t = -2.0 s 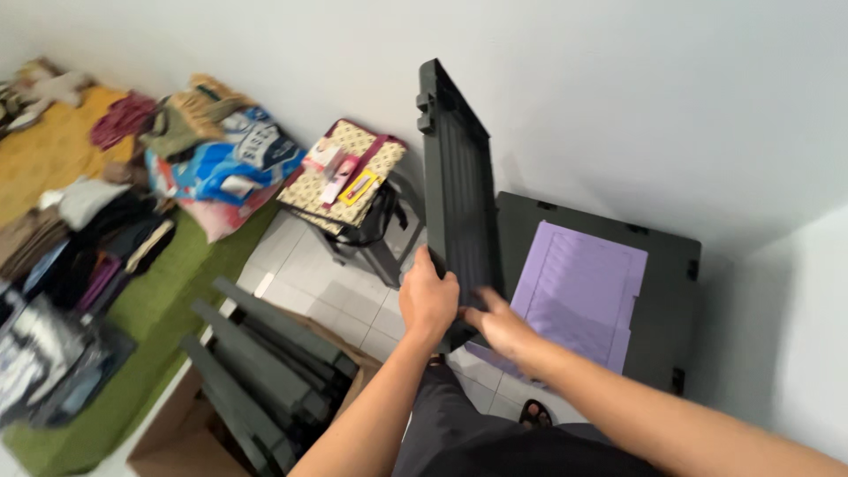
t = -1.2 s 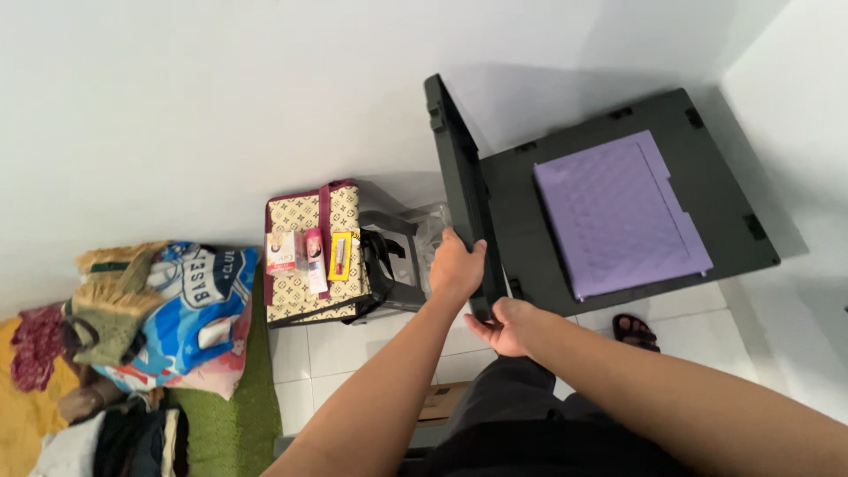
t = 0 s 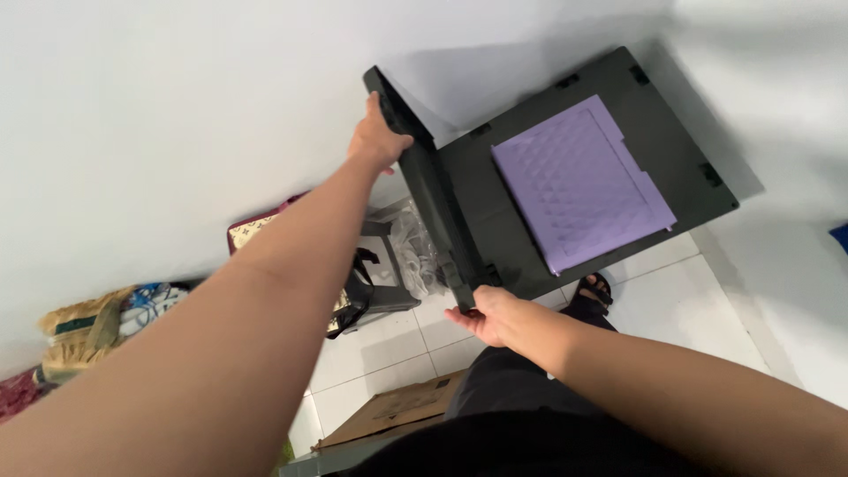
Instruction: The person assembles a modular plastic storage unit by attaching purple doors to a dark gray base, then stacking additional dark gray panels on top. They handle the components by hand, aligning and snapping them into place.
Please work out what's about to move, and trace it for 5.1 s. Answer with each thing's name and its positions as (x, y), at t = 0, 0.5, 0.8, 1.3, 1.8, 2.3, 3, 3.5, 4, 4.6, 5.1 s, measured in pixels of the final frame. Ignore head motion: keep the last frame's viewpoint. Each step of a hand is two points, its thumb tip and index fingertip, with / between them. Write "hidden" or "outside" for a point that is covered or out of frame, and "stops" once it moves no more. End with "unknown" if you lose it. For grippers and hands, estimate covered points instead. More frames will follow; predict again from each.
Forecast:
left hand: (408, 143)/(367, 92) (402, 145)/(358, 87) (407, 147)/(364, 89) (404, 144)/(366, 97) (395, 134)/(373, 117) (390, 141)/(366, 111) (410, 128)/(388, 96) (386, 142)/(362, 113) (400, 136)/(376, 98) (455, 233)/(448, 237) (457, 238)/(459, 249)
right hand: (465, 294)/(459, 300) (466, 295)/(459, 301) (469, 300)/(461, 305) (479, 302)/(473, 305) (496, 296)/(484, 302) (499, 295)/(486, 295) (501, 296)/(493, 296) (496, 297)/(482, 300) (491, 294)/(476, 298) (471, 286)/(467, 292) (471, 303)/(481, 306)

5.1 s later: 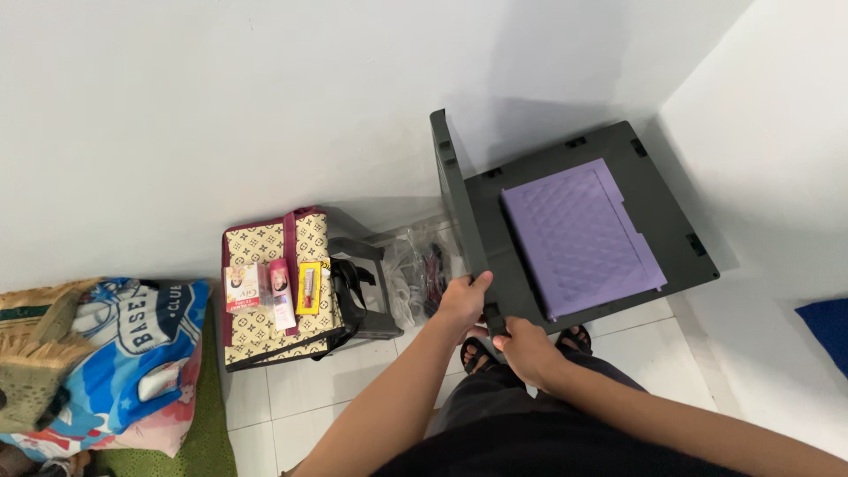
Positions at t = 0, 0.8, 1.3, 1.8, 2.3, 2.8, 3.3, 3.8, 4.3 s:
left hand: (490, 272)/(485, 283) (508, 298)/(472, 277) (517, 309)/(482, 289) (497, 367)/(494, 365) (569, 443)/(555, 435) outside outside outside outside
right hand: (497, 338)/(504, 341) (485, 263)/(485, 225) (485, 265)/(483, 217) (547, 289)/(537, 282) (611, 366)/(578, 345) outside outside outside outside

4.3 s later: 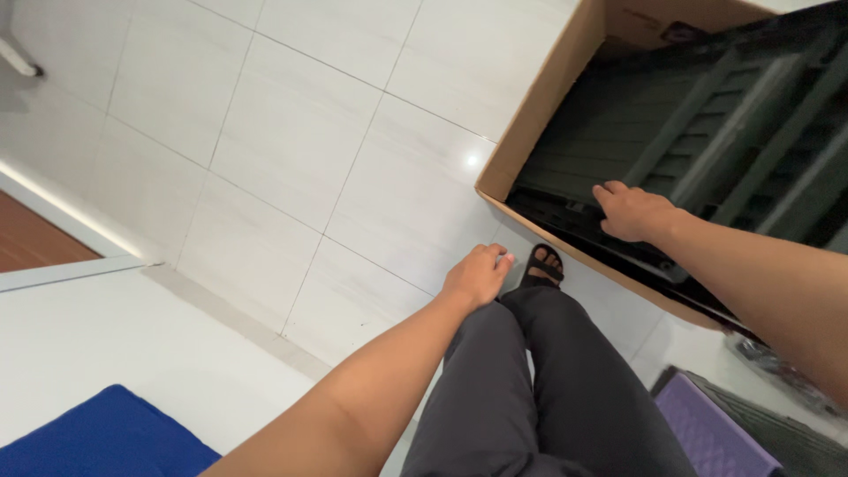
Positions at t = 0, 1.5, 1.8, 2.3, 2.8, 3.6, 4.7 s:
dark gray ribbed side panel: (616, 126) (636, 92) (637, 108) (609, 116) (627, 66) (607, 88) (635, 136)
left hand: (509, 256)/(503, 254) (500, 264)/(494, 260) (499, 265)/(494, 261) (497, 265)/(492, 262) (490, 266)/(484, 265) (513, 245)/(507, 236) (487, 222)/(495, 201)
right hand: (607, 224)/(599, 189) (672, 185)/(660, 176) (653, 190)/(651, 178) (597, 208)/(593, 204) (663, 147)/(656, 141) (624, 158)/(629, 149) (684, 211)/(685, 196)

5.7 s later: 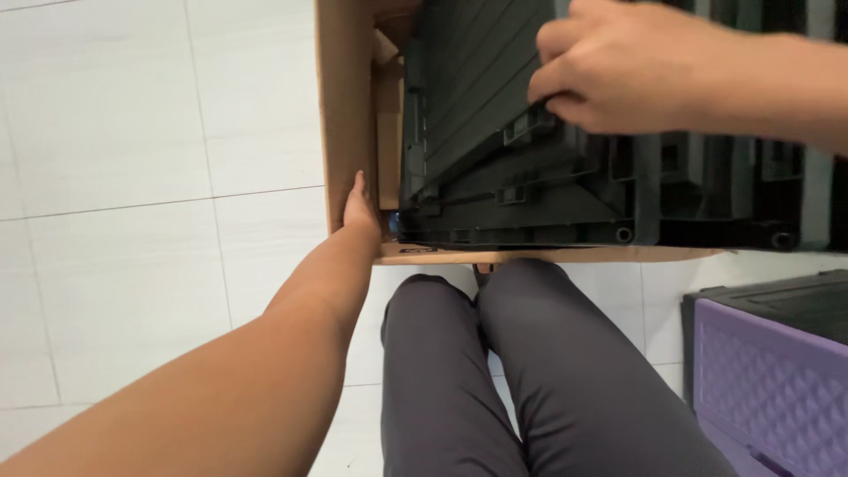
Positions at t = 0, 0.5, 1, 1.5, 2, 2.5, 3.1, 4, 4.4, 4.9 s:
dark gray ribbed side panel: (484, 86) (567, 70) (660, 110) (719, 122) outside outside outside outside outside outside
left hand: (385, 242)/(381, 208) (412, 194)/(411, 206) (448, 194)/(434, 214) (467, 180)/(436, 198) (554, 164)/(505, 159) (761, 229)/(720, 167) outside outside outside outside
right hand: (563, 106)/(547, 95) (697, 92)/(675, 74) outside outside outside outside outside outside outside outside

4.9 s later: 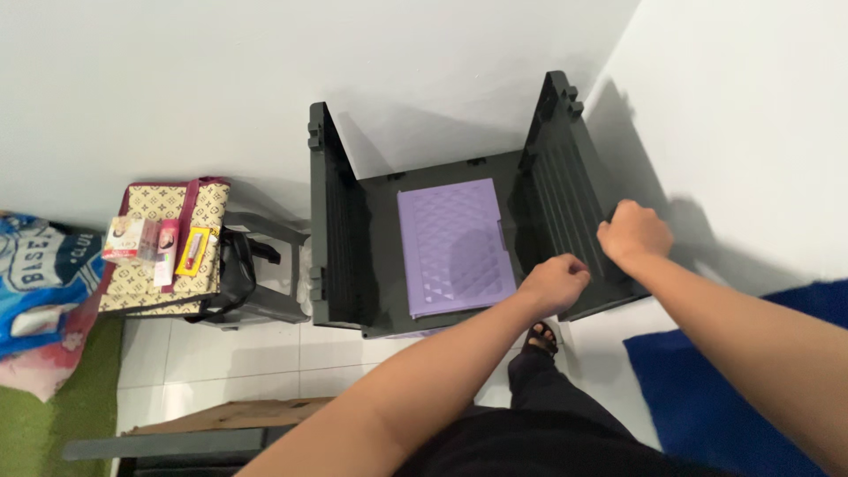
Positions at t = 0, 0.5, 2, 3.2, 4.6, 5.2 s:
dark gray ribbed side panel: (572, 201) (577, 172) (579, 166) (582, 163) (582, 173) (576, 167)
left hand: (583, 275)/(580, 272) (656, 241)/(637, 243) (662, 245)/(641, 243) (655, 249)/(634, 247) (651, 250)/(628, 256) (651, 258)/(634, 257)
right hand: (604, 224)/(620, 220) (620, 199)/(634, 198) (622, 214)/(633, 189) (618, 215)/(627, 192) (593, 156)/(611, 121) (606, 205)/(622, 177)

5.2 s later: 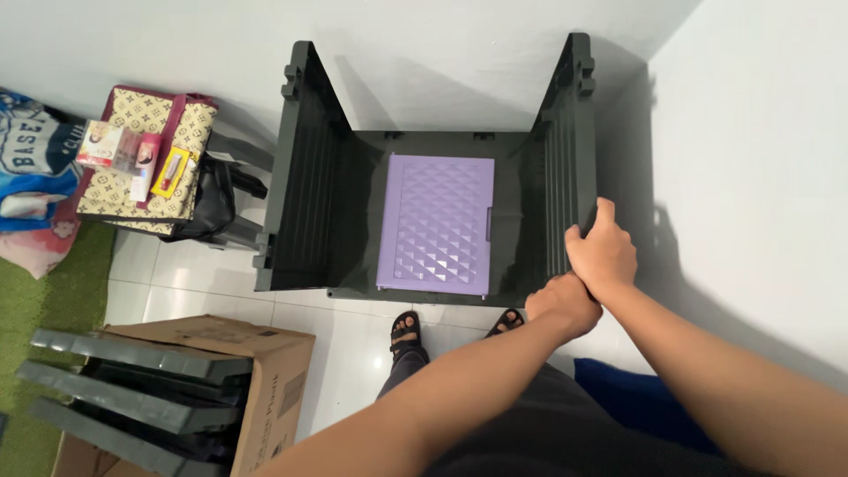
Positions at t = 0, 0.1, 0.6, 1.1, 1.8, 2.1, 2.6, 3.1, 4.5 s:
dark gray ribbed side panel: (567, 170) (569, 170) (572, 175) (571, 183) (561, 188) (555, 192) (555, 192) (555, 192) hidden
left hand: (596, 300)/(583, 291) (597, 299)/(581, 291) (474, 264)/(454, 240) (266, 267)/(241, 230) (262, 259)/(237, 223) (268, 279)/(224, 237) (342, 403)/(317, 354) outside outside
right hand: (573, 229)/(603, 201) (575, 233)/(601, 206) (571, 240)/(606, 216) (569, 269)/(593, 261) (552, 269)/(591, 259) (497, 301)/(534, 260) (407, 425)/(420, 377) outside outside

